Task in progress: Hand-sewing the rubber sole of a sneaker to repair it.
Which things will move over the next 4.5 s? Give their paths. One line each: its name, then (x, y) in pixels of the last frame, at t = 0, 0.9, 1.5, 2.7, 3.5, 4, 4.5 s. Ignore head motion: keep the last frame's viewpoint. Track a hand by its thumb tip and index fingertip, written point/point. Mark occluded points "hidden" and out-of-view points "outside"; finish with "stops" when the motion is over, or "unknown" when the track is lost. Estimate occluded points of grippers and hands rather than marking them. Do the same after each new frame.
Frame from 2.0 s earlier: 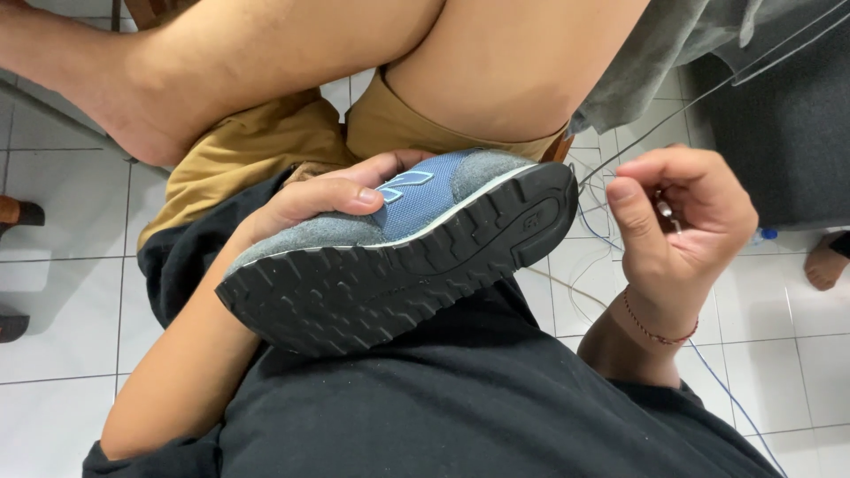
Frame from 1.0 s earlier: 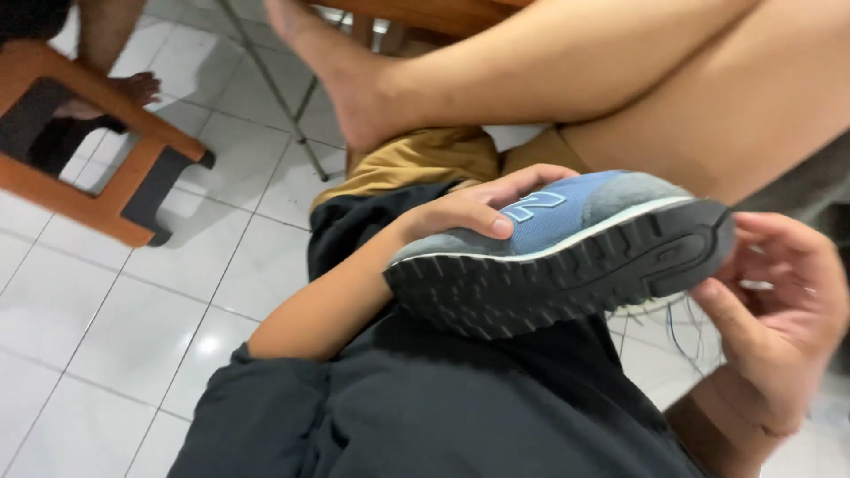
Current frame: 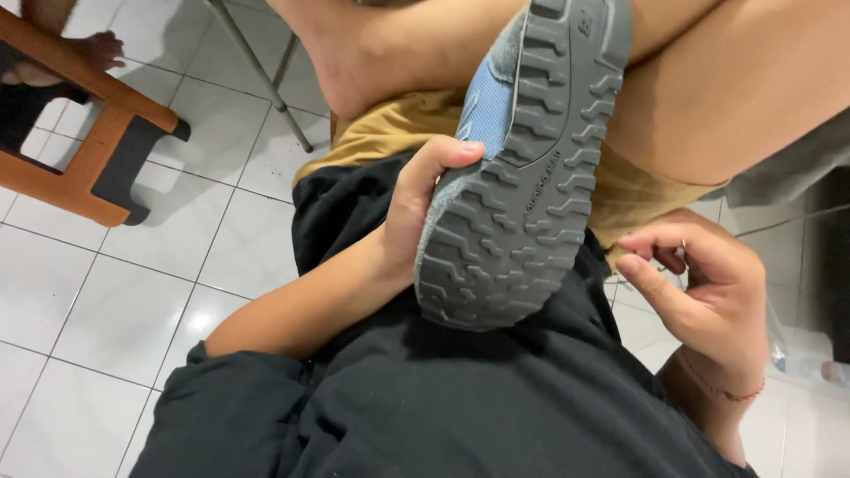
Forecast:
blue and grey sneaker with black rubber sole: (525, 166) (526, 167) (505, 171) (494, 166) (504, 169) (540, 158) (652, 127)
curved metal sewing needle with thread: (680, 252) (684, 265) (630, 274) (595, 296) (572, 250) (601, 257) (694, 297)
left hand: (476, 149)/(527, 169) (475, 161)/(524, 174) (453, 155)/(500, 168) (447, 143)/(492, 156) (470, 141)/(524, 159) (508, 115)/(536, 159) (602, 111)/(666, 141)
right hand: (620, 256)/(629, 246) (685, 267)/(623, 250) (636, 279)/(624, 263) (609, 285)/(599, 276) (604, 243)/(576, 235) (622, 248)/(594, 244) (707, 286)/(676, 284)

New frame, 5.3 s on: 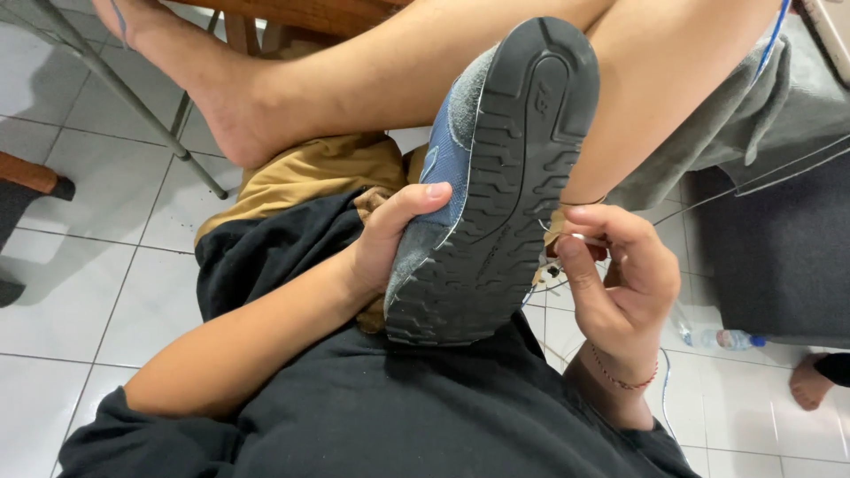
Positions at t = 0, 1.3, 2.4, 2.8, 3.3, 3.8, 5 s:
curved metal sewing needle with thread: (571, 236) (551, 283) (590, 267) (580, 277) (576, 279) (568, 292) (575, 286)
right hand: (566, 239)/(576, 217) (495, 297)/(534, 217) (578, 273)/(591, 226) (567, 293)/(580, 257) (575, 289)/(590, 272) (551, 295)/(573, 280) (553, 274)/(559, 270)

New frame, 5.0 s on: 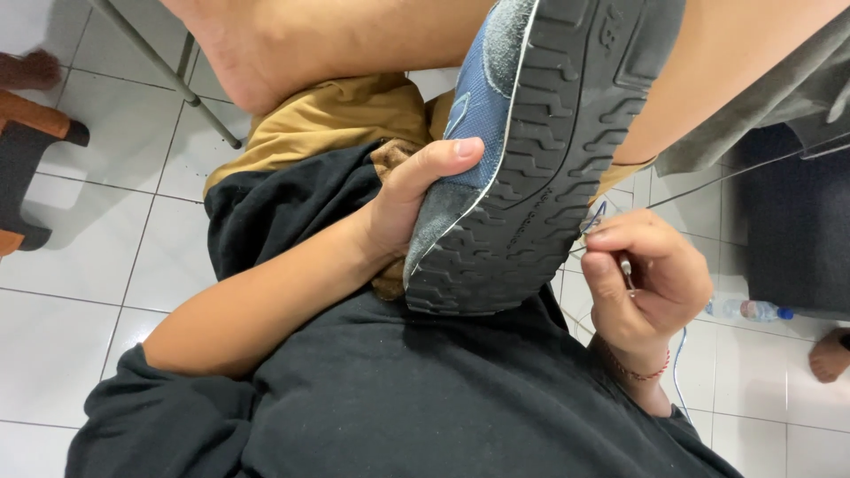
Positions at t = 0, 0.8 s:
curved metal sewing needle with thread: (619, 263) (709, 262)
right hand: (594, 248)/(600, 244) (795, 392)/(805, 380)

